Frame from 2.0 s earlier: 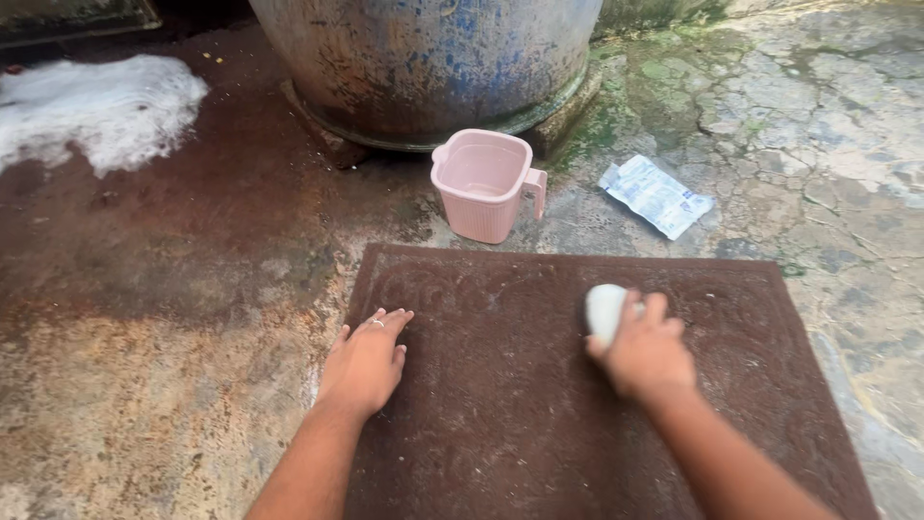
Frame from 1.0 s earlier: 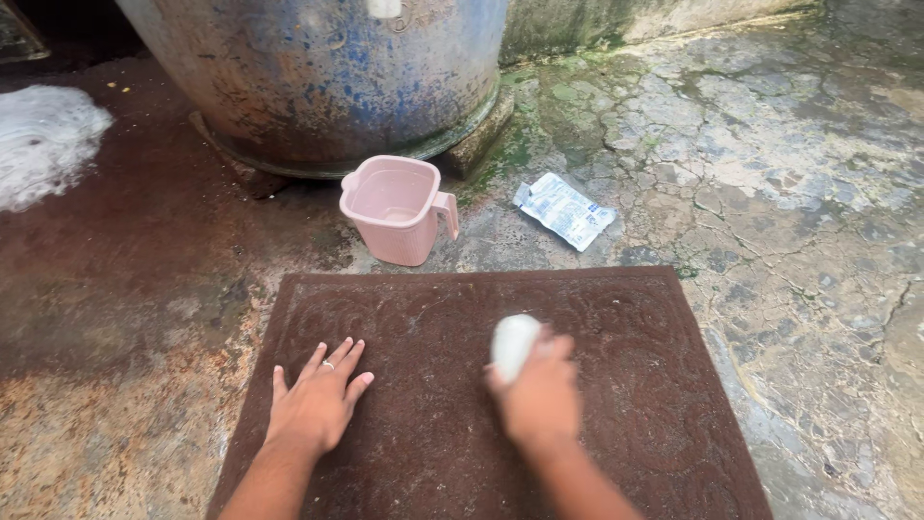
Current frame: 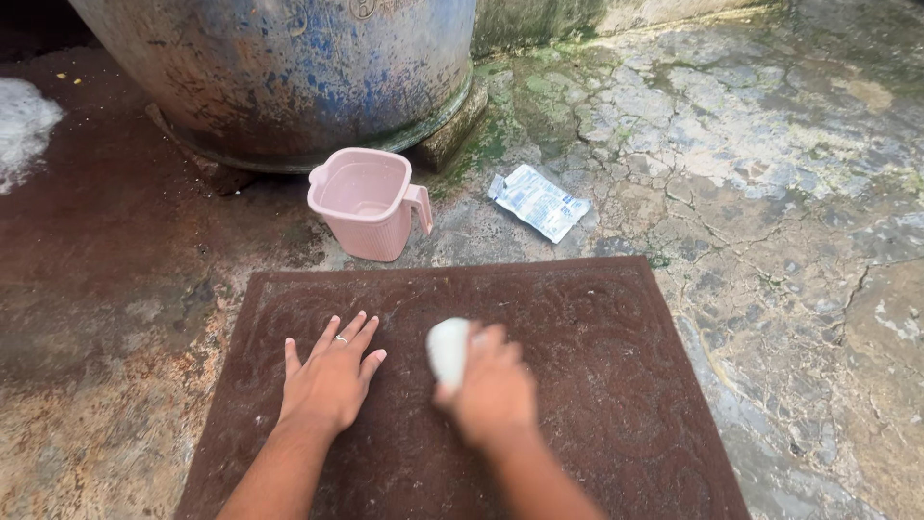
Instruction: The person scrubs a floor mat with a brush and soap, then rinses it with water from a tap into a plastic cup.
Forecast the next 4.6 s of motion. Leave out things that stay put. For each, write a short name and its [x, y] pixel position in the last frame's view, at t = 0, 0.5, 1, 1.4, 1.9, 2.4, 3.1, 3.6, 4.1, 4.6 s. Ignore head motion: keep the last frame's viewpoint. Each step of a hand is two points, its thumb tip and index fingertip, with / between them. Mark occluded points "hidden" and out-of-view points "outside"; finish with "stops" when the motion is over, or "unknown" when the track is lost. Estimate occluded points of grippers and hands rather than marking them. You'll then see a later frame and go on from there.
white oval scrub brush: [455, 360] [429, 368] [465, 345] [421, 384] [456, 370] [457, 354] [532, 385] [451, 461] [610, 370] [517, 386]
left hand: [379, 355]/[371, 318] [359, 355]/[353, 323] [298, 396]/[290, 356] [272, 434]/[243, 388] [263, 418]/[225, 373] [262, 414]/[213, 361] [369, 409]/[372, 365] [407, 401]/[416, 356] [380, 405]/[381, 364] [356, 417]/[343, 360]
right hand: [442, 393]/[487, 327] [410, 398]/[461, 335] [444, 373]/[491, 315] [411, 416]/[441, 344] [439, 396]/[471, 331] [437, 379]/[469, 316] [514, 413]/[557, 350] [433, 495]/[467, 410] [579, 387]/[638, 346] [496, 411]/[545, 358]

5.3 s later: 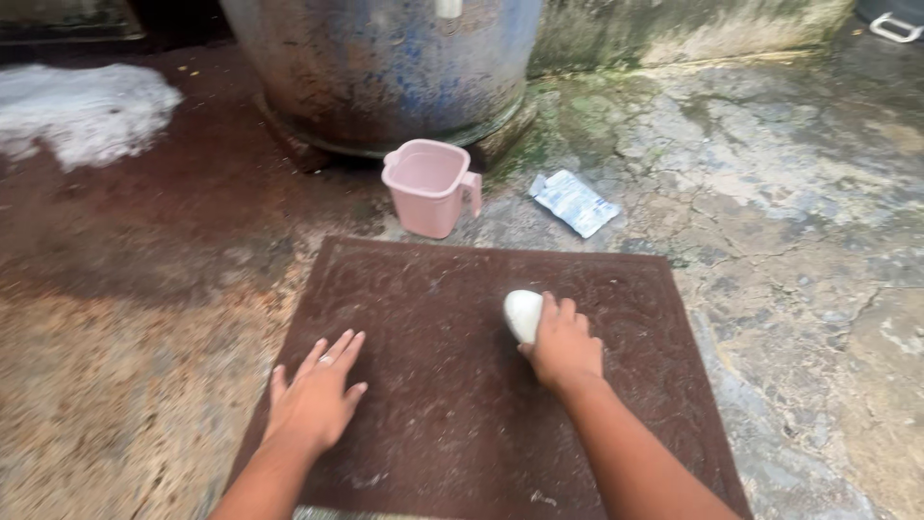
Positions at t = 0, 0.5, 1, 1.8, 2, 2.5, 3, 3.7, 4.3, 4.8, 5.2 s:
white oval scrub brush: [530, 321] [511, 326] [481, 363] [496, 310] [465, 324] [344, 473] [449, 373] [493, 390] [516, 389] [491, 460] [586, 372]
left hand: [360, 389]/[356, 334] [379, 367]/[382, 320] [383, 371]/[382, 324] [337, 404]/[335, 356] [330, 389]/[338, 353] [287, 383]/[297, 357] [321, 393]/[327, 359] [369, 383]/[378, 356] [417, 403]/[416, 356] [449, 380]/[452, 339] [469, 377]/[465, 336]
right hand: [522, 352]/[551, 294] [494, 349]/[511, 297] [471, 392]/[496, 334] [480, 330]/[512, 282] [450, 347]/[478, 296] [330, 507]/[356, 425] [430, 397]/[469, 341] [471, 405]/[516, 354] [492, 410]/[533, 358] [485, 492]/[495, 418] [564, 385]/[610, 345]

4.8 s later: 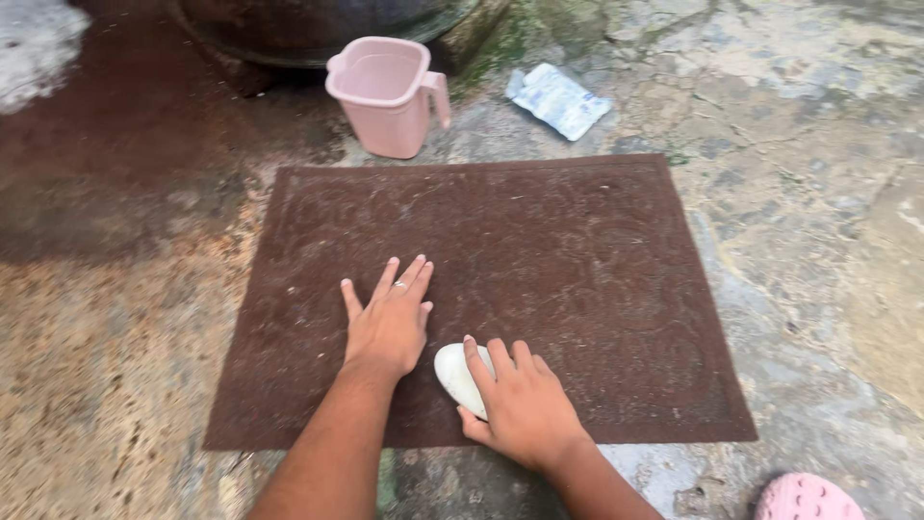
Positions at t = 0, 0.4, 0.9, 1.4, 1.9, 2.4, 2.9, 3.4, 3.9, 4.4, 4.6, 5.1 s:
white oval scrub brush: [471, 383] [568, 287] [573, 257] [468, 283] [548, 239] [513, 253] [498, 268] [522, 260] [527, 233] [502, 235] [523, 253] [497, 252]
left hand: [424, 308]/[425, 265] [445, 303]/[438, 261] [447, 270]/[446, 231] [430, 269]/[425, 241] [419, 267]/[409, 237] [444, 247]/[437, 218] [457, 237]/[452, 204] [434, 232]/[417, 188] [415, 268]/[430, 222] [440, 245]/[435, 201] [451, 239]/[437, 201] [440, 259]/[429, 219]
right hand: [466, 413]/[473, 342] [545, 302]/[593, 257] [550, 270]/[598, 231] [452, 306]/[477, 249] [522, 250]/[570, 214] [495, 274]/[533, 222] [491, 300]/[521, 241] [495, 269]/[541, 227] [506, 264]/[549, 217] [481, 264]/[520, 219] [506, 268]/[535, 228] [494, 288]/[513, 229]

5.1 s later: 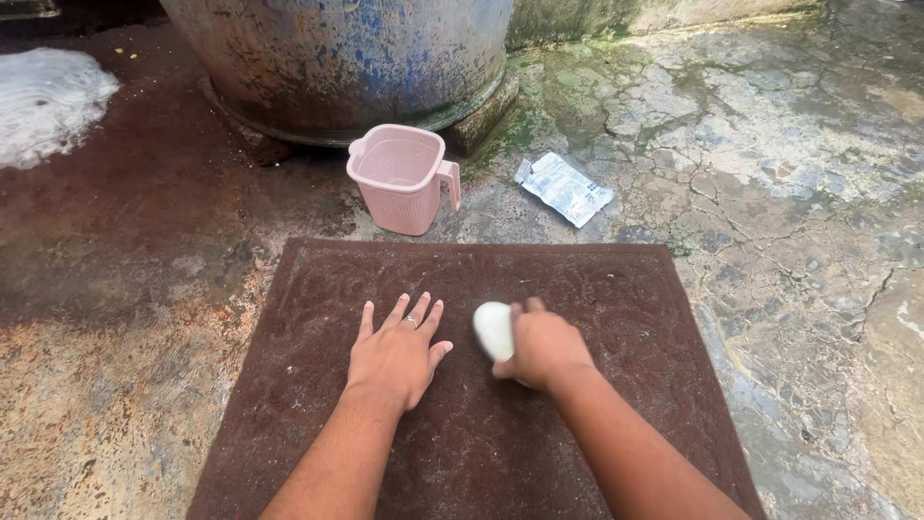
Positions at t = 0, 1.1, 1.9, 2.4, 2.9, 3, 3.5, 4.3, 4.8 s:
white oval scrub brush: [504, 339] [572, 339] [531, 327] [533, 328] [525, 335] [537, 330] [529, 350] [520, 342] [603, 338]
left hand: [447, 347]/[437, 303] [486, 342]/[474, 294] [489, 324]/[481, 278] [479, 329]/[470, 284] [479, 332]/[472, 290] [480, 333]/[473, 289] [477, 339]/[470, 296] [464, 349]/[452, 307] [455, 358]/[449, 315]
right hand: [500, 378]/[520, 315] [543, 348]/[595, 316] [516, 345]/[549, 300] [512, 339]/[549, 301] [506, 348]/[544, 300] [518, 342]/[561, 296] [507, 362]/[550, 315] [501, 376]/[542, 320] [563, 342]/[625, 317]

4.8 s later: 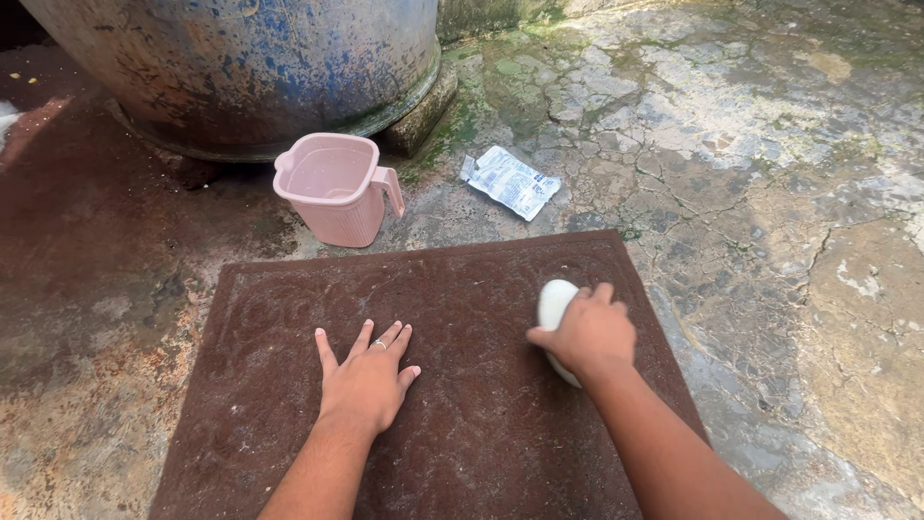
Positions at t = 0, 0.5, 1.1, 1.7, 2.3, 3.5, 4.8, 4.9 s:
white oval scrub brush: [563, 331] [542, 332] [491, 315] [467, 299] [538, 299] [557, 301] [533, 302] [528, 302]
left hand: [413, 371]/[404, 326] [412, 367]/[412, 329] [411, 336]/[415, 309] [437, 331]/[420, 298] [440, 333]/[426, 297] [447, 321]/[436, 294] [434, 334]/[426, 297] [436, 334]/[428, 296]
right hand: [523, 340]/[584, 306] [509, 347]/[567, 303] [486, 339]/[508, 278] [453, 321]/[489, 268] [517, 317]/[568, 276] [523, 307]/[578, 294] [542, 288]/[555, 277] [503, 311]/[552, 283]

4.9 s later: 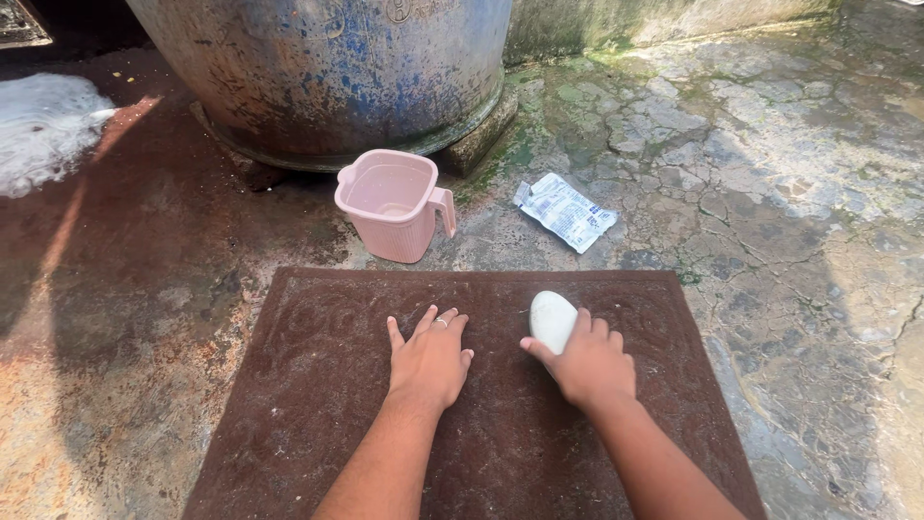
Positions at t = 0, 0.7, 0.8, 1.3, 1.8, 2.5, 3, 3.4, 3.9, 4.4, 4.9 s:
white oval scrub brush: [562, 332] [615, 310] [572, 310] [579, 302] [527, 321] [529, 333] [558, 335] [498, 343] [449, 368] [456, 437] [603, 417]
left hand: [465, 356]/[460, 316] [423, 342]/[425, 303] [426, 342]/[428, 304] [433, 343]/[435, 302] [466, 348]/[467, 307] [461, 354]/[467, 310] [399, 366]/[399, 319] [363, 397]/[362, 345] [281, 429]/[277, 373] [368, 397]/[394, 348] [433, 397]/[414, 355]
right hand: [535, 340]/[588, 315] [579, 314]/[644, 281] [542, 319]/[605, 298] [549, 320]/[605, 283] [504, 337]/[553, 291] [510, 349]/[560, 304] [527, 345]/[590, 313] [482, 366]/[533, 317] [419, 389]/[484, 339] [440, 470]/[482, 396] [568, 433]/[642, 395]

